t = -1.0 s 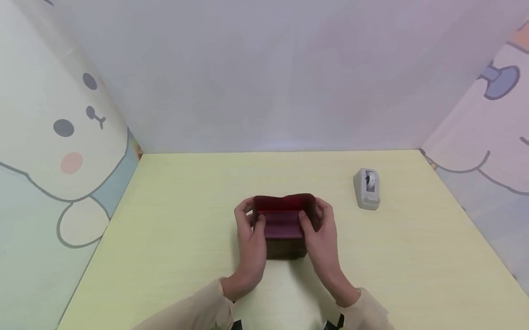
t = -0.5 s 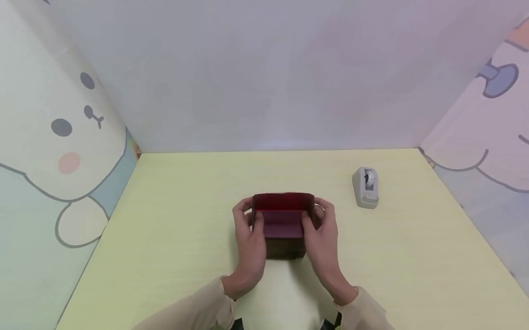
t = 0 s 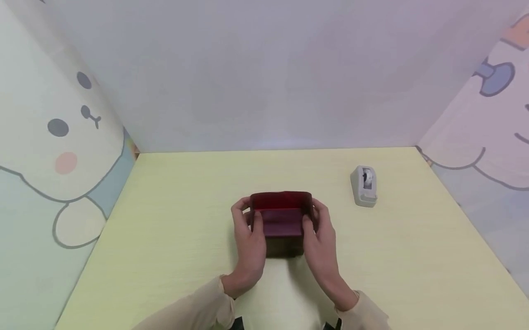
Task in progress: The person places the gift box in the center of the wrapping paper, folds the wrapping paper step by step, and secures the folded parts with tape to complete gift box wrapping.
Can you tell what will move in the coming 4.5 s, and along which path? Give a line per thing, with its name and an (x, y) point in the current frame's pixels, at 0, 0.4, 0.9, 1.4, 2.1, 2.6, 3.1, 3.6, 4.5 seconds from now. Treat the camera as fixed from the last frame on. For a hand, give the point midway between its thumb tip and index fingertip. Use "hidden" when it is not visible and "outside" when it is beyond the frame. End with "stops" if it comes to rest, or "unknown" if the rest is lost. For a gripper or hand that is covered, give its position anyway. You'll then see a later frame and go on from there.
left hand: (257, 206) (256, 207) (260, 205) (266, 199) (288, 237) (288, 235) (291, 236) (290, 236) (294, 232)
right hand: (307, 209) (303, 206) (301, 210) (300, 210) (308, 204) (311, 208) (315, 208) (325, 211) (313, 233)

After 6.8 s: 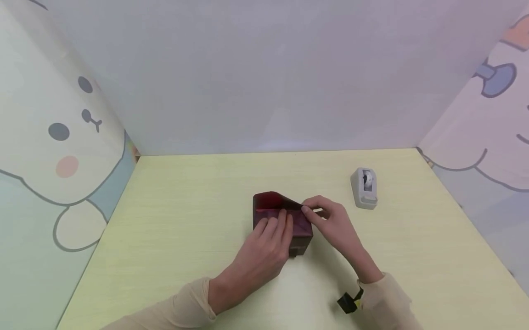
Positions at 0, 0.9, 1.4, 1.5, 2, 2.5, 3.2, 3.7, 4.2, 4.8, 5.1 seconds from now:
left hand: (289, 230) (288, 229) (290, 229) (289, 229) (287, 230) (250, 233) (254, 219) (258, 226) (263, 223) (271, 220) (275, 220)

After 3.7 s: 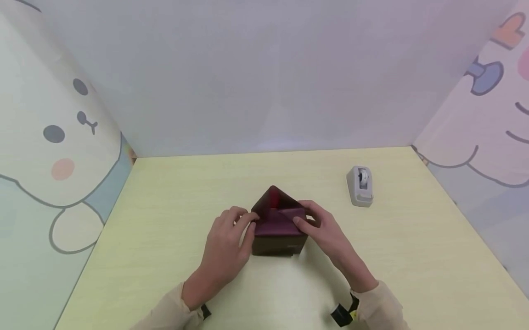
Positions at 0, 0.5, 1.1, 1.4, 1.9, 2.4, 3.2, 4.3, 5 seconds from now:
left hand: (255, 224) (260, 222) (268, 219) (272, 219) (273, 218) (273, 218) (273, 217) (267, 208) (267, 212)
right hand: (292, 215) (291, 216) (291, 216) (291, 215) (286, 209) (277, 198) (269, 192) (276, 210) (271, 222)

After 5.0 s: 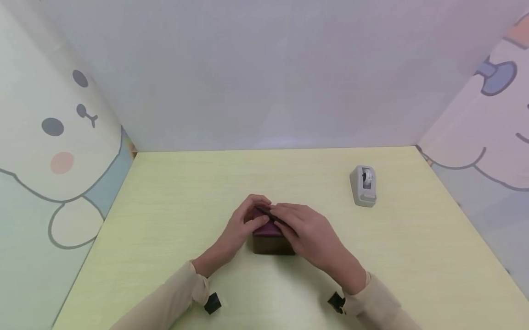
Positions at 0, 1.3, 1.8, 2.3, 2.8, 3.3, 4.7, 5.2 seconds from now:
left hand: (270, 211) (274, 233) (272, 234) (272, 235) (270, 233) (271, 235) (274, 236) (276, 235)
right hand: (273, 221) (288, 226) (297, 224) (314, 212) (375, 191) (378, 189) (377, 192) (376, 198)

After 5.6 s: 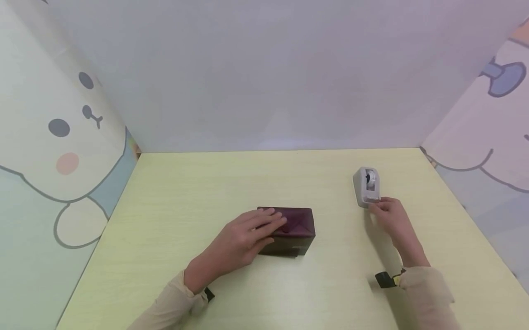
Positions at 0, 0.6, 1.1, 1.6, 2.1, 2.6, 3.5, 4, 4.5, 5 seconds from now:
piece of clear tape: (371, 203) (370, 209) (349, 213) (311, 218) (290, 229) (284, 231) (283, 231) (285, 231) stops
right hand: (376, 212) (374, 217) (351, 213) (305, 206) (282, 215) (281, 216) (293, 231) (298, 235) (304, 233) (297, 225)

